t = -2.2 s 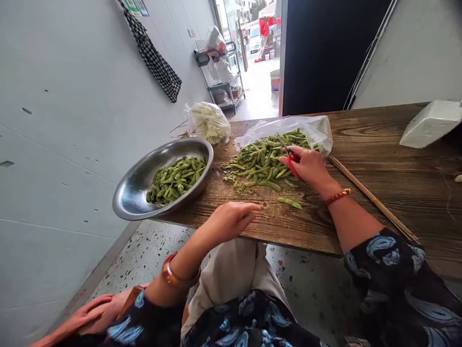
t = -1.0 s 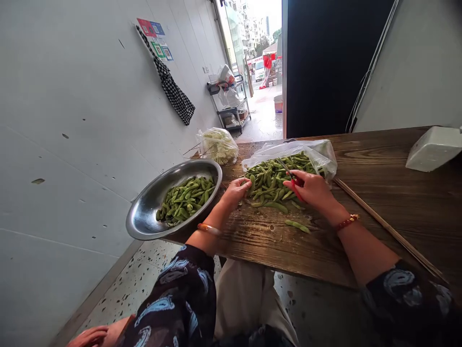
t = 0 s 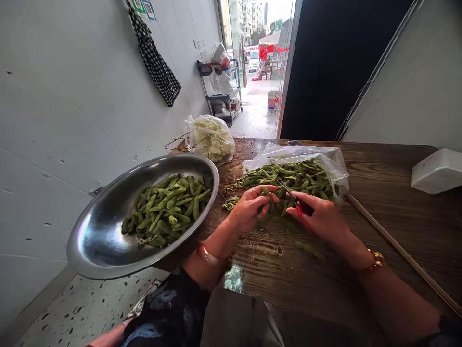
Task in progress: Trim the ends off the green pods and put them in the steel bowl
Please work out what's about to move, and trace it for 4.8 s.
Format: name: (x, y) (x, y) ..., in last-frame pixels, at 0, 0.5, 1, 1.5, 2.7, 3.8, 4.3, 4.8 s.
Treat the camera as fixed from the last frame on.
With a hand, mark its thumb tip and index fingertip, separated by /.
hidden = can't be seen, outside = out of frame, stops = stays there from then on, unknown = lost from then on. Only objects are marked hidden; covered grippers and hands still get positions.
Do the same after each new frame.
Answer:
green pod: (271, 196) (273, 195) (270, 199) (271, 204) (264, 191) (273, 196) (249, 195) hidden
left hand: (274, 198)/(277, 191) (278, 199)/(277, 199) (280, 199)/(278, 199) (286, 207)/(284, 207) (266, 190)/(259, 190) (278, 197)/(270, 198) (254, 181)/(251, 188) (272, 208)/(273, 206)
right hand: (288, 209)/(288, 196) (289, 209)/(289, 195) (284, 217)/(283, 199) (282, 218)/(282, 202) (285, 213)/(285, 198) (284, 212)/(284, 200) (290, 206)/(290, 195) (291, 205)/(291, 192)

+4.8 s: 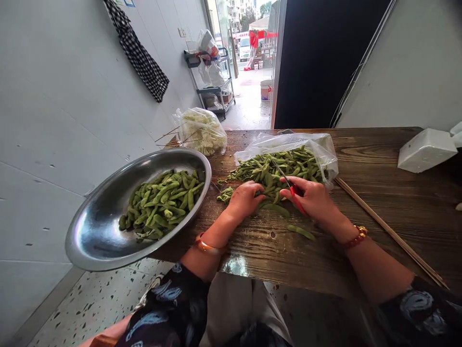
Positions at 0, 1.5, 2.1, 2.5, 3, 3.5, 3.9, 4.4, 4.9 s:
red-handled scissors: (291, 189) (281, 197) (281, 195) (284, 195) (281, 197) (290, 190) (288, 191) (285, 193) (281, 196)
green pod: (263, 196) (264, 194) (257, 183) (266, 188) (252, 182) (240, 180) hidden hidden hidden
green pod: hidden hidden hidden hidden hidden hidden (256, 198) (258, 188) (265, 193)
left hand: (265, 196)/(266, 195) (272, 193)/(268, 196) (260, 182)/(255, 182) (272, 190)/(266, 191) (261, 180)/(258, 183) (254, 179)/(249, 180) (254, 202)/(264, 199) (262, 183)/(262, 186) (274, 194)/(273, 195)
right hand: (281, 192)/(282, 180) (275, 207)/(273, 197) (274, 205)/(273, 190) (275, 200)/(276, 187) (274, 204)/(273, 196) (280, 196)/(280, 184) (280, 195)/(280, 183) (277, 199)/(277, 186) (275, 207)/(273, 190)

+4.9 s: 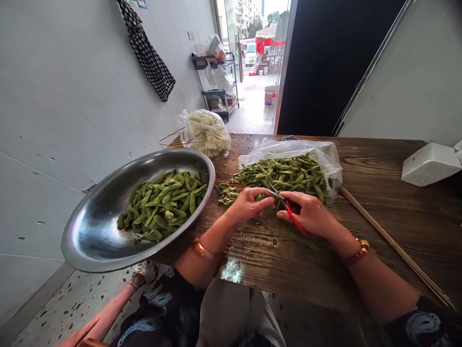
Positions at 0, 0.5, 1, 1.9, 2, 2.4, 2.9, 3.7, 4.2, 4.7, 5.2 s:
red-handled scissors: (285, 202) (285, 204) (288, 201) (287, 200) (285, 201) (286, 193) (300, 192) (303, 188) (308, 188) (310, 185) (303, 189)
green pod: (269, 199) (267, 198) (256, 187) (266, 191) (266, 191) (263, 197) (167, 162) hidden hidden hidden hidden
long green pod: (303, 240) (303, 240) (303, 240) (303, 240) (303, 240) (303, 240) (303, 240) (303, 240) (303, 240) (279, 209) (277, 190)
left hand: (278, 200)/(277, 202) (278, 201)/(276, 202) (264, 186)/(260, 185) (271, 191)/(265, 192) (269, 189)/(263, 191) (267, 190)/(261, 194) (185, 166)/(180, 155) (169, 203)/(167, 196) (287, 230)/(284, 228) (288, 219)/(284, 215) (286, 195)/(279, 199)
right hand: (278, 214)/(277, 196) (278, 213)/(276, 203) (280, 209)/(278, 194) (278, 206)/(279, 193) (278, 205)/(278, 194) (282, 203)/(282, 192) (291, 197)/(292, 183) (295, 192)/(295, 181) (299, 187)/(298, 179) (302, 184)/(300, 175) (294, 191)/(293, 180)

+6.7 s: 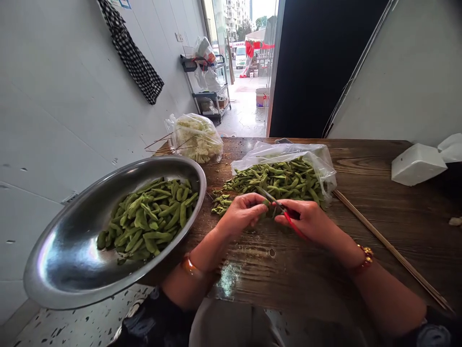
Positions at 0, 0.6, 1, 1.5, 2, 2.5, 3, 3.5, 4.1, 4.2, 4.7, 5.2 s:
red-handled scissors: (283, 210) (282, 208) (284, 209) (291, 204) (291, 204) (287, 206) (283, 208) (279, 212) (287, 206) stops
long green pod: (266, 203) (265, 201) (266, 204) (250, 207) hidden hidden hidden hidden hidden hidden hidden hidden
green pod: hidden hidden hidden hidden (256, 213) (257, 199) (262, 200) (264, 208) (260, 198) (259, 199) (259, 202) (254, 198)
left hand: (270, 206)/(270, 207) (267, 204)/(260, 201) (270, 205)/(264, 204) (255, 192)/(253, 199) (252, 221)/(251, 219) (262, 202)/(262, 203) (266, 204)/(268, 208) (275, 213)/(276, 215) (260, 197)/(260, 197) (258, 195)/(256, 195) (266, 203)/(264, 203) (263, 198)/(256, 199)
right hand: (277, 218)/(274, 208) (275, 220)/(273, 201) (276, 219)/(274, 202) (282, 209)/(282, 193) (281, 209)/(282, 194) (279, 213)/(277, 199) (276, 219)/(275, 202) (274, 224)/(272, 207) (278, 214)/(276, 201) (276, 217)/(275, 201) (275, 220)/(273, 202) (277, 215)/(276, 201)

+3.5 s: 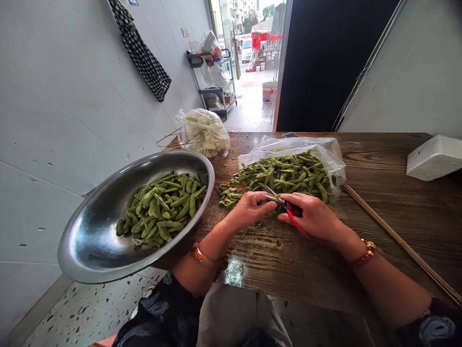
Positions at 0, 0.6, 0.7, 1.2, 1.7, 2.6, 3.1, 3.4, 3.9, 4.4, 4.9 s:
red-handled scissors: (285, 205) (293, 199) (291, 200) (288, 201) (290, 200) (301, 193) (303, 192) (303, 192) (301, 193) stops
green pod: (270, 200) (267, 191) (265, 191) (266, 195) (260, 191) hidden hidden hidden hidden hidden hidden
left hand: (281, 205)/(282, 208) (267, 189)/(267, 190) (264, 188)/(263, 188) (273, 195)/(270, 195) (269, 190)/(262, 192) (280, 209)/(279, 205) (267, 202)/(269, 206) (255, 190)/(256, 183) (275, 206)/(277, 207) (271, 214)/(275, 213) (269, 213)/(275, 215)
right hand: (280, 217)/(278, 200) (284, 206)/(283, 194) (283, 209)/(281, 194) (281, 212)/(279, 196) (283, 208)/(282, 195) (290, 196)/(291, 183) (292, 197)/(292, 183) (292, 196)/(293, 182) (290, 198)/(290, 185) stops

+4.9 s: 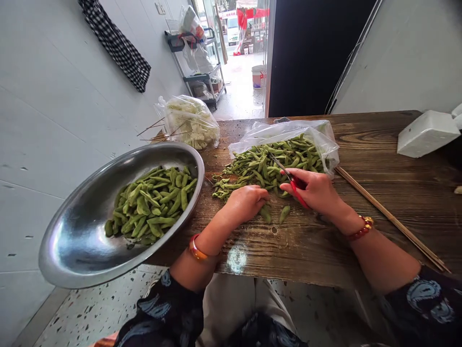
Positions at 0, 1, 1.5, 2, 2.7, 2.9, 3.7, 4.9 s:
red-handled scissors: (291, 180) (280, 190) (278, 190) (278, 187) (276, 191) (276, 193) (288, 184) (282, 188)
green pod: (264, 201) (258, 182) (260, 185) (257, 183) (261, 186) (260, 187) (250, 197) hidden
green pod: hidden (263, 209) (263, 209) (263, 209) (263, 209) (263, 209) (263, 209) (265, 183)
left hand: (262, 201)/(268, 203) (270, 185)/(267, 185) (272, 186)/(272, 188) (267, 182)/(265, 184) (268, 184)/(265, 186) (268, 184)/(264, 186) (264, 182)/(261, 188) (269, 189)/(262, 187)
right hand: (281, 186)/(281, 173) (274, 202)/(272, 185) (274, 202)/(270, 187) (274, 199)/(272, 185) (272, 202)/(269, 188) (272, 202)/(269, 188) (278, 192)/(277, 178) (275, 199)/(273, 183)

